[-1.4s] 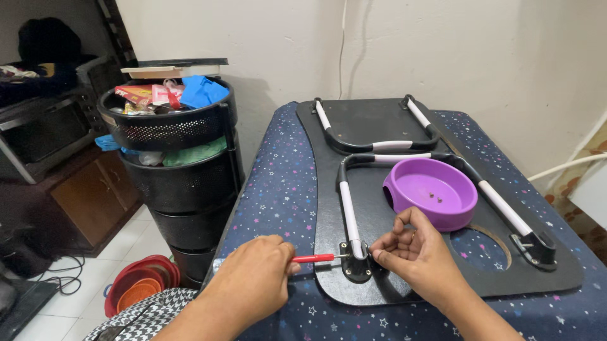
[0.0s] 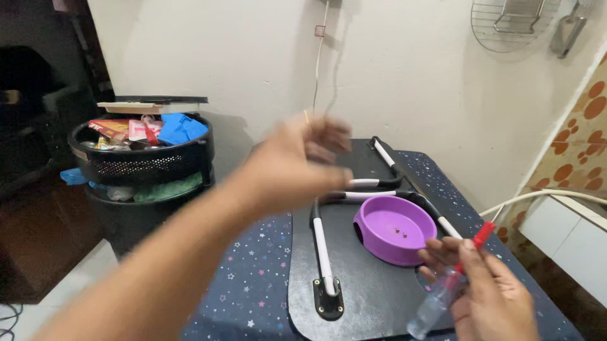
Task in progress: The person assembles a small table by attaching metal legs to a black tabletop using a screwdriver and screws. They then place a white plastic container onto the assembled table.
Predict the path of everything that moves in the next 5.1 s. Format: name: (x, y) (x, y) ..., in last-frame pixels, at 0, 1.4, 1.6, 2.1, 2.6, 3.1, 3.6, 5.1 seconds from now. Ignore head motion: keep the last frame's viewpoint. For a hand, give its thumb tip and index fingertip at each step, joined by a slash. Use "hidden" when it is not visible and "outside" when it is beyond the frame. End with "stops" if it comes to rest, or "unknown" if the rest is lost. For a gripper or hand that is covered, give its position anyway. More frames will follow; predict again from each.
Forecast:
red screwdriver with clear handle: (454, 276) (528, 275) (520, 275) (453, 296) (353, 309) (476, 215) (465, 219) (583, 259)
black folding table with metal legs: (365, 202) (387, 197) (381, 201) (388, 200) (406, 223) (394, 217) stops
left hand: (362, 191)/(347, 134) (334, 263)/(287, 241) (327, 283)/(288, 254) (288, 271)/(265, 225) (272, 217)/(278, 182) (337, 315)/(331, 300) (310, 325)/(304, 294) (303, 239)/(244, 224)
right hand: (471, 249)/(448, 246) (497, 274)/(513, 289) (491, 276)/(506, 288) (436, 301)/(463, 313) (398, 309)/(417, 314) (470, 232)/(460, 202) (469, 232)/(464, 217) (540, 265)/(576, 279)

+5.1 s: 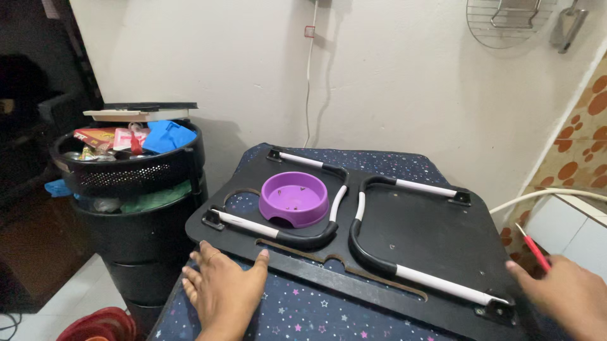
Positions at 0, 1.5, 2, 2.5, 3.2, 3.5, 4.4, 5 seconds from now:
red screwdriver with clear handle: (541, 260) hidden hidden outside (440, 340) (425, 331) (308, 246) (305, 224)
black folding table with metal legs: (349, 228) (340, 224) (341, 222) (348, 223) (342, 231) (347, 223) (346, 211) (346, 211)
left hand: (263, 256)/(199, 243) (259, 225)/(238, 210) (263, 228)/(260, 210) (268, 226)/(247, 205) (278, 238)/(241, 202) (257, 245)/(229, 215) (99, 100)/(108, 111) (136, 113)/(144, 123)

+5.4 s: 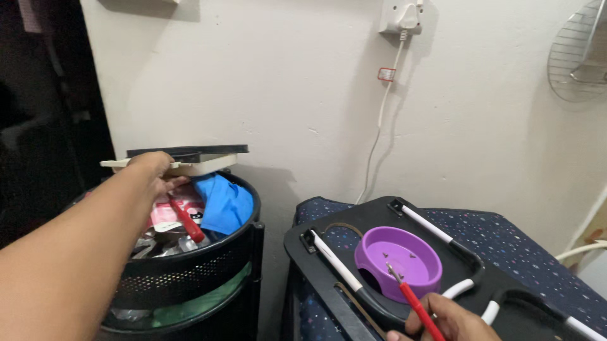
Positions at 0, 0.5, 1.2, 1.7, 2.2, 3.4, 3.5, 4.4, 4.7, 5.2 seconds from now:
red screwdriver with clear handle: (424, 315) (334, 167) (251, 162) (284, 128) (232, 137) (466, 227) (518, 260) outside outside outside
white plastic drawer tray: (175, 166) (174, 158) (213, 232) (236, 262) (187, 309) (316, 281) (352, 280) outside outside outside
black plastic cup holder and strip: (186, 154) (181, 149) (231, 216) (255, 187) (199, 178) (221, 252) stops
left hand: (172, 158)/(175, 162) (152, 153)/(161, 161) (181, 233)/(203, 248) (184, 273)/(203, 294) outside (240, 313)/(262, 316) (285, 311)/(301, 318) outside outside outside
right hand: (396, 333)/(417, 326) (299, 182)/(322, 176) (245, 208)/(273, 187) (261, 169)/(271, 144) (211, 164)/(230, 158) (408, 239)/(439, 225) (446, 263)/(481, 259) outside outside outside

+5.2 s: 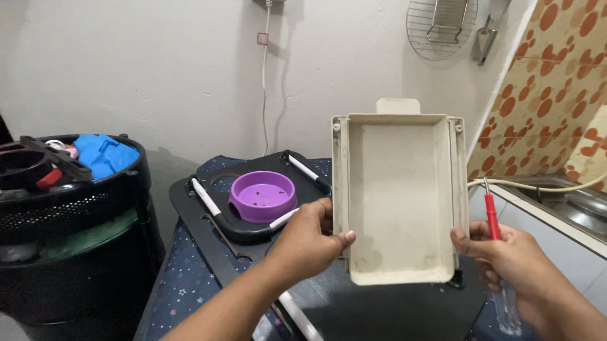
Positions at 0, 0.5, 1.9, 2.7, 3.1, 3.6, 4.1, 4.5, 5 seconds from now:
red screwdriver with clear handle: (495, 237) (472, 227) (432, 199) (411, 229) (395, 232) (390, 250) (375, 249) (371, 245) (368, 244)
white plastic drawer tray: (399, 197) (399, 176) (393, 248) (393, 285) (382, 286) (379, 278) (374, 278) (371, 272) (370, 272)
left hand: (353, 234)/(350, 220) (338, 223)/(347, 193) (310, 231)/(340, 217) (330, 287)/(343, 269) (307, 287)/(295, 251) (320, 297)/(289, 253) (318, 297)/(292, 257) (317, 299)/(291, 259) (317, 297)/(294, 262)
right hand: (452, 233)/(456, 243) (430, 221)/(446, 213) (406, 211)/(398, 205) (387, 245)/(386, 236) (380, 247)/(379, 236) (358, 286)/(383, 230) (355, 301)/(368, 226) (352, 296)/(366, 221) (347, 294)/(364, 220)

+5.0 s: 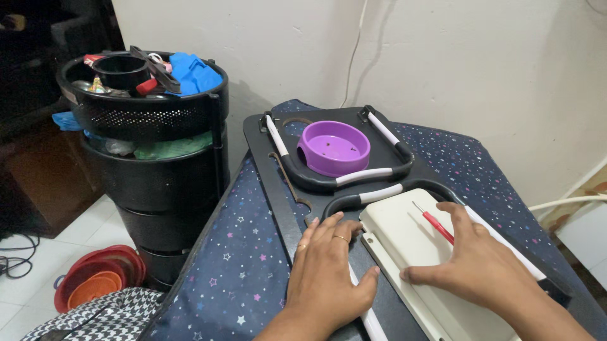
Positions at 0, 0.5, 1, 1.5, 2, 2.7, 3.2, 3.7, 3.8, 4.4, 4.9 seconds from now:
red screwdriver with clear handle: (445, 233) (464, 225) (445, 233) (446, 232) (525, 201) (561, 156) (527, 197) (449, 224) (445, 224) (445, 229) (441, 229)
white plastic drawer tray: (439, 263) (450, 254) (440, 263) (440, 263) (495, 238) (525, 196) (511, 255) (449, 278) (448, 277) (441, 268) (438, 267)
left hand: (374, 270)/(357, 227) (380, 286)/(379, 243) (374, 277)/(365, 240) (371, 277)/(361, 244) (411, 290)/(377, 229) (481, 259)/(442, 203) outside (345, 261)/(335, 233) (340, 257)/(327, 225) stops
right hand: (407, 277)/(447, 206) (419, 263)/(468, 198) (408, 279)/(446, 207) (409, 279)/(448, 209) (473, 226)/(532, 188) (506, 194)/(553, 138) (486, 250)/(516, 179) (414, 278)/(448, 210) (415, 276)/(447, 209) (413, 278)/(447, 211) (408, 276)/(446, 211)

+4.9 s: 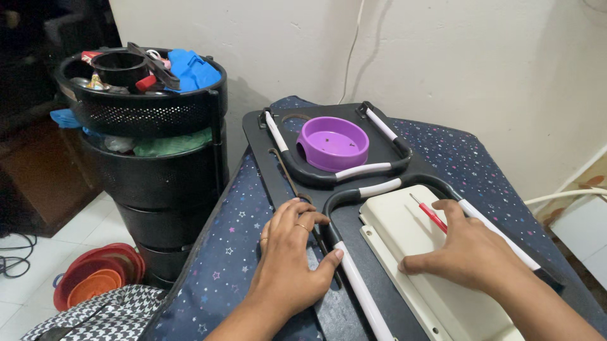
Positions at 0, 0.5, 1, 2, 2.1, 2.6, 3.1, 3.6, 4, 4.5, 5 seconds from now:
red screwdriver with clear handle: (439, 224) (438, 223) (438, 227) outside outside outside outside outside stops
white plastic drawer tray: (436, 261) (434, 261) (436, 270) (462, 268) (460, 271) (450, 268) (449, 264) (450, 268) stops
left hand: (337, 254)/(326, 220) (335, 256)/(325, 220) (413, 290)/(392, 207) (461, 302)/(407, 213) (458, 305)/(407, 214) (458, 309)/(404, 215) (457, 304)/(402, 213) (453, 305)/(402, 214) stops
right hand: (407, 271)/(444, 205) (407, 272)/(445, 205) (409, 277)/(446, 207) outside outside outside outside/(532, 338) outside outside outside outside

